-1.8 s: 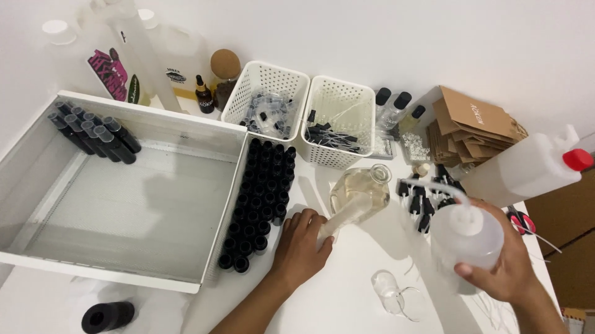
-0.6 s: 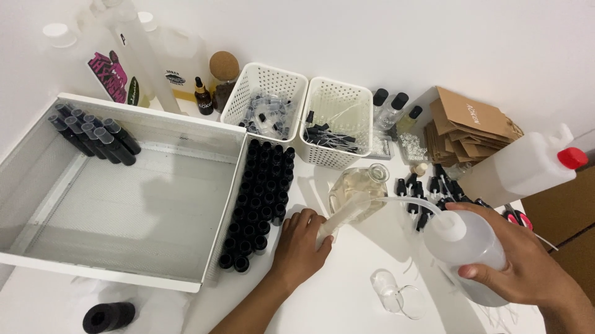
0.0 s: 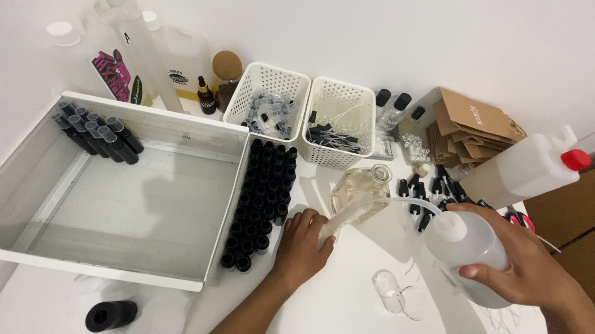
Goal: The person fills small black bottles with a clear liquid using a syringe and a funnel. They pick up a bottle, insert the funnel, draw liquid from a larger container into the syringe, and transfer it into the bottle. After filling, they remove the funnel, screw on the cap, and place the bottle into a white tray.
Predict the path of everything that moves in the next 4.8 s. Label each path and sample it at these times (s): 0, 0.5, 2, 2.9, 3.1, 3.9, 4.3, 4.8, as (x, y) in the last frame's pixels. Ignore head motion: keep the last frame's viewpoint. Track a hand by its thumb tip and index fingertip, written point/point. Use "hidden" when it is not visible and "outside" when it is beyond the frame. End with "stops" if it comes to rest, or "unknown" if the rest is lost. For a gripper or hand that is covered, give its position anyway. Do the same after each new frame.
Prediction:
translucent squeeze wash bottle: (468, 253) (469, 254) (459, 254) (409, 180) stops
plastic graduated cylinder: (343, 216) (344, 216) (343, 218) (344, 216) (344, 215) (351, 216) (351, 216) (366, 226)
small glass beaker: (388, 290) (388, 290) (388, 290) (388, 290) (388, 290) (388, 290) (323, 249) (316, 243)
left hand: (332, 238)/(326, 224) (331, 238)/(326, 224) (332, 238)/(326, 224) (331, 240)/(327, 224) (328, 242)/(326, 222) (383, 322)/(366, 263) (334, 252)/(316, 225) (330, 247)/(308, 222)
right hand: (462, 267)/(457, 208) (463, 267)/(457, 208) (453, 270)/(447, 210) (402, 193)/(427, 160) (402, 196)/(433, 154) (379, 306)/(387, 265) (376, 227)/(380, 200) (366, 230)/(366, 215)

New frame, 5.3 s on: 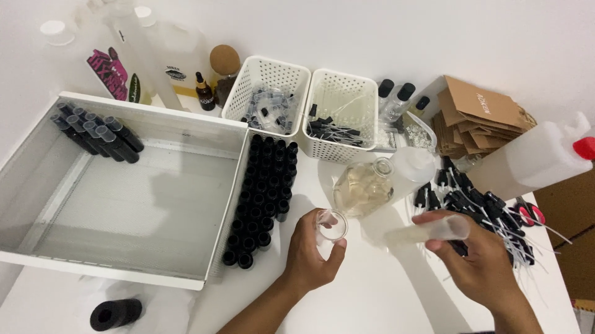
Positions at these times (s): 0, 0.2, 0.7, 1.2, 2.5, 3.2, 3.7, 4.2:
plastic graduated cylinder: (423, 233) (418, 237) (411, 238) (410, 238) (419, 233) (422, 233) (426, 230) (427, 229)
small glass beaker: (329, 227) (329, 226) (330, 227) (339, 233) stops
left hand: (341, 242)/(324, 214) (340, 241)/(324, 213) (341, 242)/(325, 214) (346, 247)/(334, 217) (348, 248)/(339, 220) stops
right hand: (427, 242)/(420, 228) (424, 244)/(416, 228) (419, 243)/(410, 230) (407, 241)/(389, 228) (399, 239)/(397, 223) (397, 237)/(397, 224) (402, 236)/(399, 222) (400, 235)/(400, 220)

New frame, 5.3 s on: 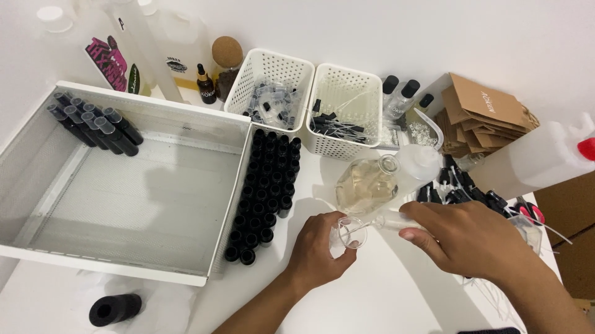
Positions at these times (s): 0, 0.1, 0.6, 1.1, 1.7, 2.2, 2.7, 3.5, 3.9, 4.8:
plastic graduated cylinder: (437, 226) (437, 226) (422, 232) (423, 237) (410, 236) (421, 235) (426, 232) stops
small glass beaker: (350, 233) (349, 233) (351, 233) (352, 234) (339, 229) (346, 232) (366, 258) (380, 278) stops
small black bottle: (247, 255) (247, 255) (247, 255) (247, 255) (247, 255) (247, 255) (247, 255) (246, 255) (246, 254) (270, 292)
left hand: (352, 246)/(342, 217) (352, 247)/(342, 217) (352, 245)/(344, 218) (352, 243)/(347, 221) (351, 242)/(336, 212) (359, 245)/(344, 215) (381, 273)/(369, 234) (297, 271)/(300, 257) (248, 267)/(246, 251) (270, 296)/(272, 284)
right hand: (407, 234)/(407, 218) (404, 234)/(406, 218) (375, 243)/(392, 230) (380, 247)/(397, 234) (420, 241)/(412, 224) (419, 242)/(430, 216) (364, 284)/(393, 239) (365, 297)/(377, 264) (362, 299)/(370, 264) (366, 299)/(371, 261)

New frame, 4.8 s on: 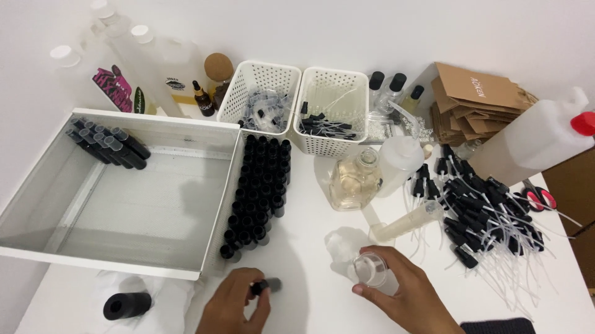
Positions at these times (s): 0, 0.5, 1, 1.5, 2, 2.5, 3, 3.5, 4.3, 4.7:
small glass beaker: (367, 269) (372, 269) (383, 263) (368, 248) (340, 229) stops
small black bottle: (264, 287) (286, 293) (322, 242) (322, 245) (322, 239) stops
left hand: (263, 290)/(264, 278) (296, 301)/(293, 286) (319, 246)/(331, 237) (320, 252)/(324, 232) (319, 246)/(321, 223) (319, 247)/(321, 225) (322, 249)/(324, 228) stops
right hand: (357, 291)/(363, 254) (363, 291)/(369, 248) (376, 284)/(384, 247) (373, 271)/(382, 231) (362, 243)/(350, 214) (365, 240)/(347, 213) (365, 238)/(345, 212) (368, 238)/(345, 212) (369, 237)/(343, 212) (382, 239)/(341, 212)

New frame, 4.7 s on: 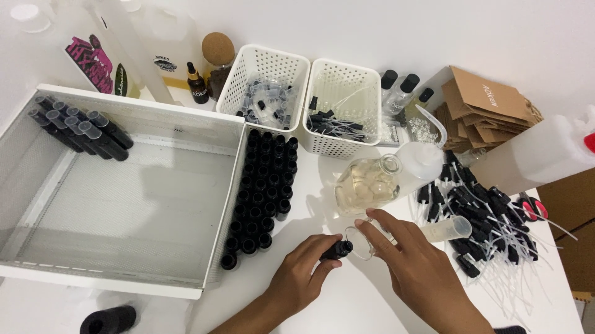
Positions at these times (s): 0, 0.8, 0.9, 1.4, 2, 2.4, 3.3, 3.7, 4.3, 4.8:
black spray pump cap with tube: (468, 266) (468, 266) (468, 266) (468, 266) (468, 266) (468, 266) (468, 266) (468, 266) (464, 265) (544, 295)
right hand: (399, 251)/(361, 223) (416, 259)/(358, 225) (417, 260)/(357, 224) (417, 260)/(353, 226) (402, 253)/(348, 231) (392, 251)/(342, 237) (354, 268)/(366, 239) (367, 273)/(383, 239) (461, 272)/(466, 257) (545, 305)/(545, 280)

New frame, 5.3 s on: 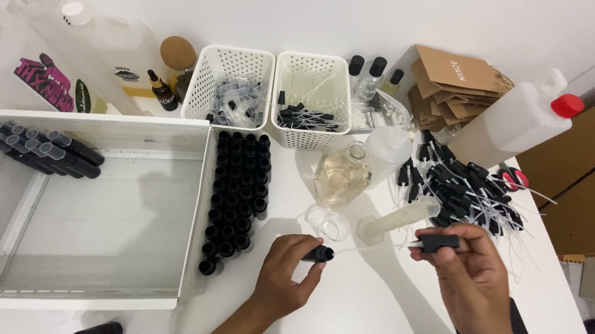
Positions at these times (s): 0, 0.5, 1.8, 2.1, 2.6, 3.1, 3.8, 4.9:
small black bottle: (318, 254) (321, 258) (316, 268) (320, 270) (311, 275) (304, 280) (311, 273) (365, 235)
black spray pump cap with tube: (438, 242) (359, 252) (337, 267) (343, 267) (336, 270) (333, 275) (326, 277) (347, 225)
left hand: (319, 262)/(319, 241) (316, 267)/(322, 243) (324, 269)/(327, 257) (334, 279)/(327, 257) (322, 276)/(331, 261) (322, 280)/(338, 269) (312, 276)/(322, 258) (245, 112)/(248, 130)
right hand: (444, 251)/(445, 238) (359, 261)/(349, 245) (335, 274)/(327, 257) (332, 272)/(339, 264) (335, 276)/(327, 259) (328, 285)/(316, 262) (315, 283)/(313, 265) (343, 238)/(342, 224)

